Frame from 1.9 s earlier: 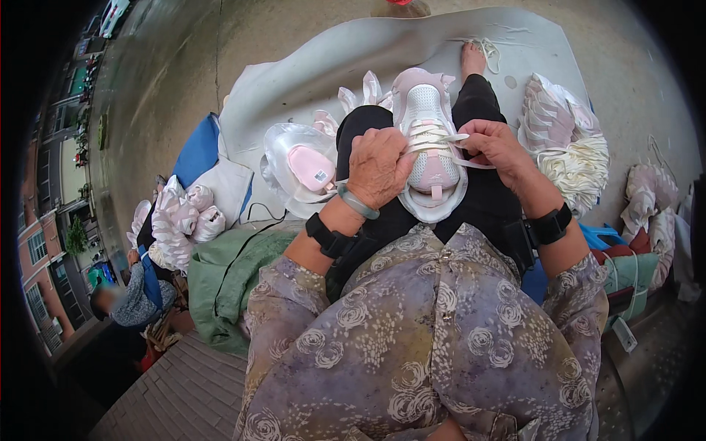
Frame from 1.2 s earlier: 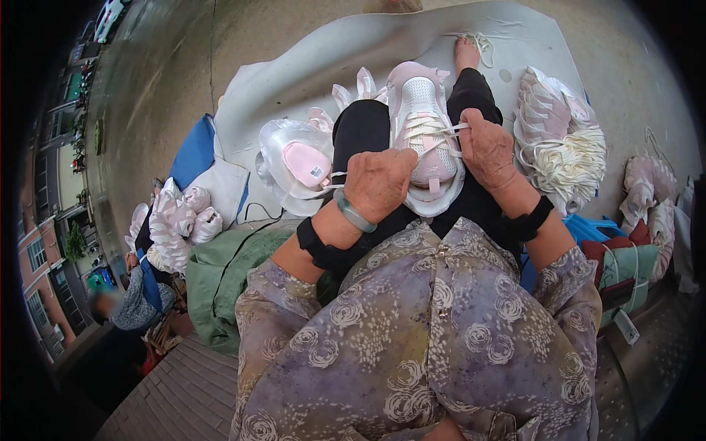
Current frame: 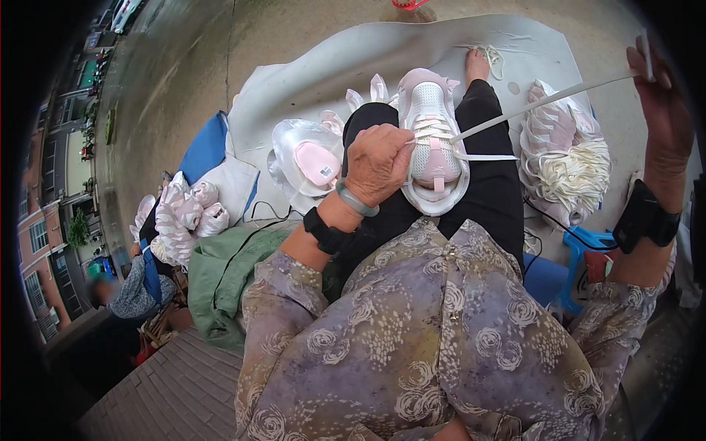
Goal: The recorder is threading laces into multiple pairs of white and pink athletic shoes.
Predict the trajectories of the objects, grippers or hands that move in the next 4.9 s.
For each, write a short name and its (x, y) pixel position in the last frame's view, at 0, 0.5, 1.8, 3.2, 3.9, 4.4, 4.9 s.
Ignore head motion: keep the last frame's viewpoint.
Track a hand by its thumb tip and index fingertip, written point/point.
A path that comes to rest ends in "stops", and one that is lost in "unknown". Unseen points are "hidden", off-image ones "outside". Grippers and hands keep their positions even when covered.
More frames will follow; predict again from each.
left hand: (407, 147)/(411, 138) (416, 153)/(419, 145) (427, 161)/(432, 151) (428, 159)/(435, 142) (434, 151)/(430, 143) (304, 157)/(301, 155) (403, 155)/(403, 150)

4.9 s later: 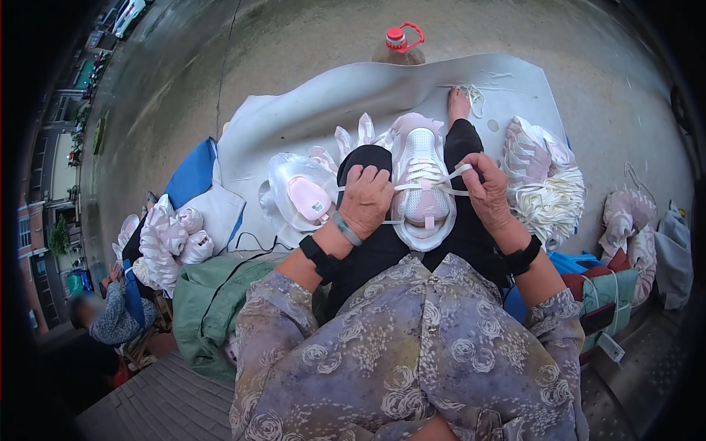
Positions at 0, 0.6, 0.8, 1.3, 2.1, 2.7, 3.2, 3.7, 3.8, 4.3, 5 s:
left hand: (388, 194)/(387, 189) (328, 204)/(325, 204) (288, 214)/(283, 218) (283, 215)/(281, 216) (302, 219)/(301, 239) (389, 172)/(392, 187) (389, 187)/(393, 191) (394, 188)/(393, 194) (396, 185)/(392, 193) (411, 187)/(404, 186) (409, 201)/(409, 192)
right hand: (466, 167)/(465, 163) (440, 182)/(432, 168) (438, 174)/(430, 155) (486, 199)/(485, 192) (525, 192)/(523, 203) (466, 178)/(459, 177) (461, 184)/(458, 178) (455, 189)/(460, 188) (455, 188)/(461, 186) (459, 187)/(465, 188) (417, 197)/(419, 192)

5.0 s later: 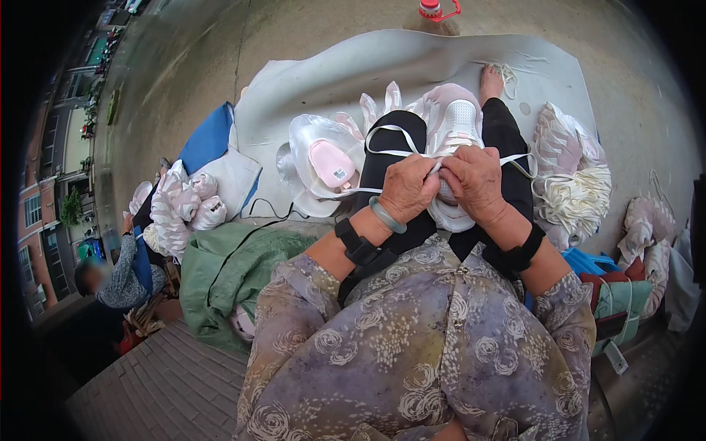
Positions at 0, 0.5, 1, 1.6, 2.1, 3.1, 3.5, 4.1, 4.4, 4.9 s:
white and pink shoe upper: (456, 152) (457, 157) (454, 156) (453, 156) (456, 156) (450, 155) (446, 156) (449, 145) (446, 137) (447, 134)
white shoelace: (455, 147) (461, 155) (457, 155) (457, 156) (459, 158) (454, 156) (450, 156) (471, 160) (471, 159) (473, 153)
left hand: (437, 177)/(437, 167) (439, 181)/(433, 170) (420, 151)/(418, 145) (429, 163)/(428, 159) (446, 161)/(441, 167) (435, 127)/(420, 165) (430, 143)/(422, 154) (462, 168)/(459, 163) (461, 175)/(458, 169) (466, 170)/(466, 164)
right hand: (445, 174)/(448, 169) (556, 218)/(558, 216) (521, 210)/(524, 192) (490, 197)/(494, 188) (493, 193)/(496, 186) (547, 200)/(547, 193) (540, 215)/(542, 212) (467, 193)/(480, 159) (471, 188)/(477, 166) (476, 174)/(476, 168)

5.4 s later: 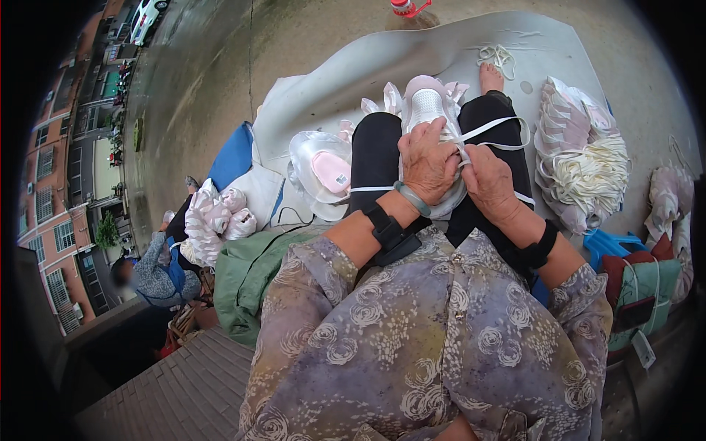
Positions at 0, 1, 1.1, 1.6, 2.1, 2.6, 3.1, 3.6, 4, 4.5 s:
white and pink shoe upper: (430, 127) (433, 149) (434, 149) (436, 148) stops
white shoelace: (459, 141) (440, 145) (438, 146) (433, 149) (437, 149) (436, 150) (436, 147) (435, 148) (443, 145) (446, 144)
left hand: (456, 160)/(454, 151) (296, 204)/(295, 203) (307, 202)/(306, 198) (396, 176)/(406, 162) (318, 197)/(317, 199) (384, 175)/(387, 188) (395, 160)/(399, 173) (396, 178)/(399, 180) (408, 161)/(411, 160) (418, 155)/(422, 156)
right hand: (466, 166)/(467, 154) (467, 171)/(463, 148) (468, 171)/(466, 150) (518, 171)/(514, 161) (585, 175)/(583, 166) (491, 165)/(489, 177) (471, 153)/(469, 164) (469, 166)/(475, 174) (475, 165)/(485, 173) (441, 177)/(437, 185)

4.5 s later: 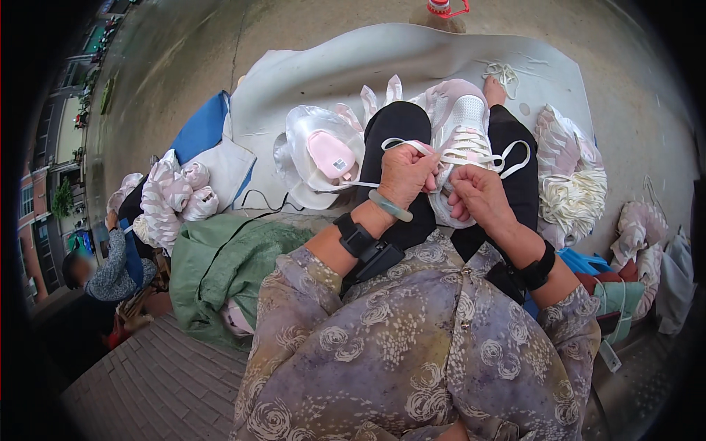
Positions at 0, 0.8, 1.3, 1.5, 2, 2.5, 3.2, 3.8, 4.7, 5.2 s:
white and pink shoe upper: (462, 149) (461, 151) (462, 154) (461, 151) (460, 156) (462, 153) (454, 147) (454, 154) (460, 153) (449, 145)
white shoelace: (468, 149) (466, 150) (473, 155) (472, 152) (471, 160) (484, 160) (478, 154) (472, 160) (457, 154) (457, 154)
white and pink shoe upper: (324, 148) (324, 148) (324, 148) (324, 148) (324, 148) (324, 148) (324, 148) (324, 148) (307, 118) (349, 114)
left hand: (437, 154)/(439, 156) (441, 158)/(432, 165) (436, 152)/(435, 164) (438, 156)/(435, 165) (427, 149)/(434, 151) (471, 180)/(470, 175) (468, 176)/(466, 182) (324, 158)/(320, 162) (271, 137)/(276, 150) (308, 129)/(303, 147)
right hand: (455, 181)/(450, 188) (447, 173)/(442, 176) (472, 184)/(463, 179) (452, 167)/(443, 170) (506, 209)/(501, 214) (504, 183)/(510, 183) (479, 194)/(487, 181) (497, 170)/(491, 165) (491, 192)/(505, 148) (482, 165)/(502, 133)

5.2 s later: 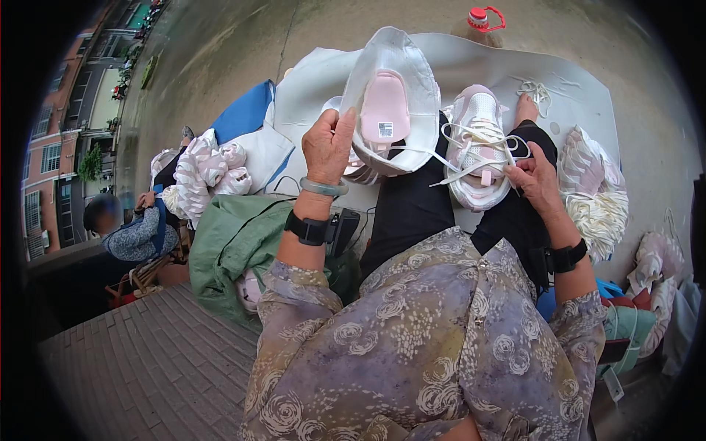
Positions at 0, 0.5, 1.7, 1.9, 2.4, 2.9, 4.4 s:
white and pink shoe upper: (389, 105) (403, 125) (479, 152) (482, 159) (482, 161) (482, 161) (484, 154)
white shoelace: hidden hidden hidden hidden hidden (580, 195) (493, 151)
left hand: (352, 114)/(344, 131) (406, 161)/(397, 150) (463, 167)/(450, 166) (460, 179)/(450, 172) (436, 152)/(437, 148) (449, 143)/(450, 142) (493, 160)/(483, 156)
right hand: (507, 169)/(528, 142) (506, 162)/(523, 145) (504, 182)/(509, 165) (497, 197)/(505, 177) (583, 215)/(582, 211) (584, 196)/(581, 192) (502, 155)/(498, 150)

